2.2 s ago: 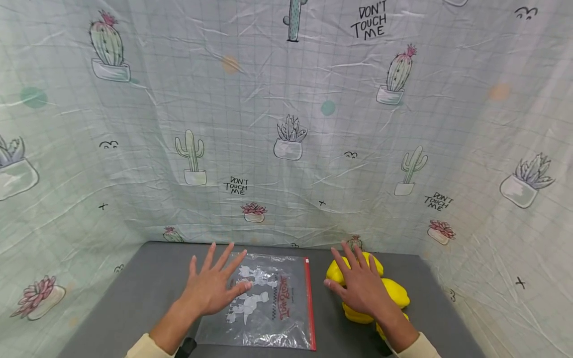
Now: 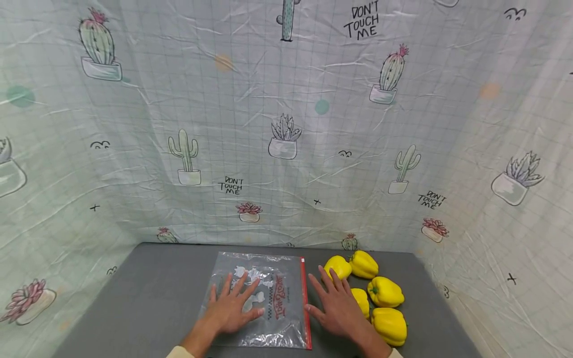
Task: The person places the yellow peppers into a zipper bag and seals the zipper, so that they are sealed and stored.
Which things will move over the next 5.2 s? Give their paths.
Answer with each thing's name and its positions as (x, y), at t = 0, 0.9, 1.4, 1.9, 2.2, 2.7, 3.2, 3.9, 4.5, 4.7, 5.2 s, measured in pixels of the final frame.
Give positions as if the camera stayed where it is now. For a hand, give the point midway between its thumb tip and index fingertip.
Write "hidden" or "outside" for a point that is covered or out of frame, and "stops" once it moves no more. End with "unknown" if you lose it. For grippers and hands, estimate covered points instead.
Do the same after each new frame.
left hand: (258, 295) (254, 307) (251, 305) (250, 303) (249, 303) (249, 302) (250, 304) (248, 308) (257, 308) stops
right hand: (305, 293) (299, 299) (299, 299) (301, 299) (302, 302) (301, 304) stops

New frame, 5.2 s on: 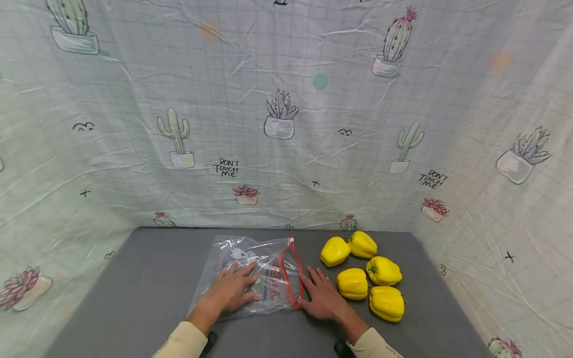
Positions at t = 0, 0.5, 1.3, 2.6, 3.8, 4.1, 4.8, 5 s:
left hand: (258, 288) (267, 282) (266, 285) (272, 270) (277, 274) (273, 276) (271, 269) (272, 271)

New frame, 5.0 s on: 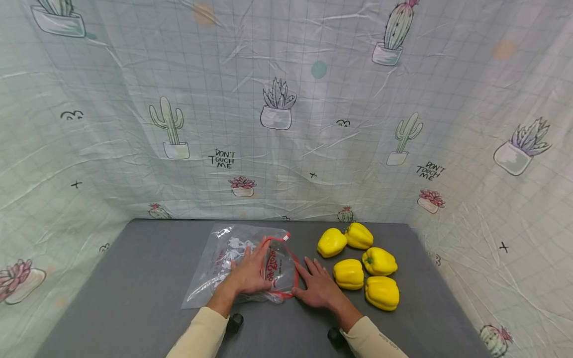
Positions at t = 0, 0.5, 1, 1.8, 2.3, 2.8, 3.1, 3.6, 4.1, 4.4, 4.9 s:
right hand: (292, 277) (290, 278) (291, 274) (308, 246) (321, 237) (332, 234) (333, 235) (332, 239) stops

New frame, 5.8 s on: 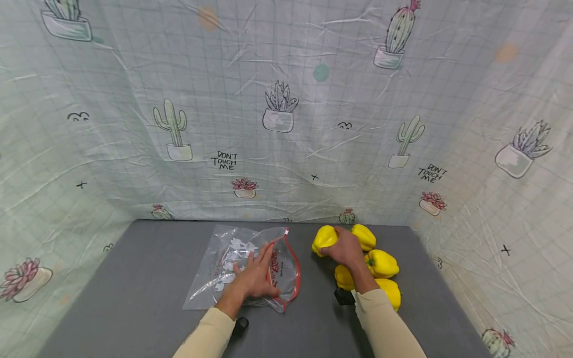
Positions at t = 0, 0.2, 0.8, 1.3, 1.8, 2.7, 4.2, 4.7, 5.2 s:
yellow bell pepper: (326, 241) (324, 240) (320, 242) (316, 246) (312, 248) (298, 260) (285, 269) (284, 260) (282, 259)
right hand: (326, 240) (325, 239) (320, 241) (315, 245) (311, 248) (298, 259) (284, 268) (283, 261) (282, 260)

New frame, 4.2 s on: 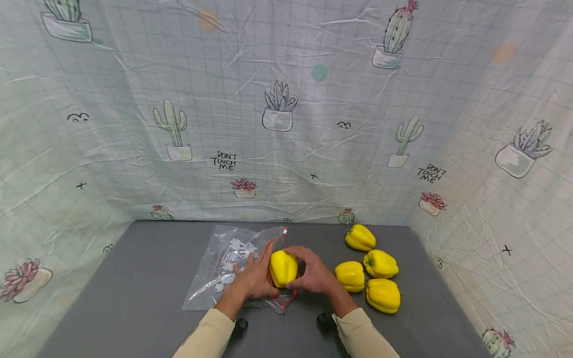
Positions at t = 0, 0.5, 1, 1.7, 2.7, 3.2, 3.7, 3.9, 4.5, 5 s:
yellow bell pepper: (284, 268) (283, 259) (281, 258) (274, 257) (273, 255) (267, 254) (264, 253) (262, 251) stops
right hand: (283, 268) (283, 261) (281, 260) (277, 258) (277, 258) (274, 256) (271, 256) (270, 256) (280, 254) (296, 249)

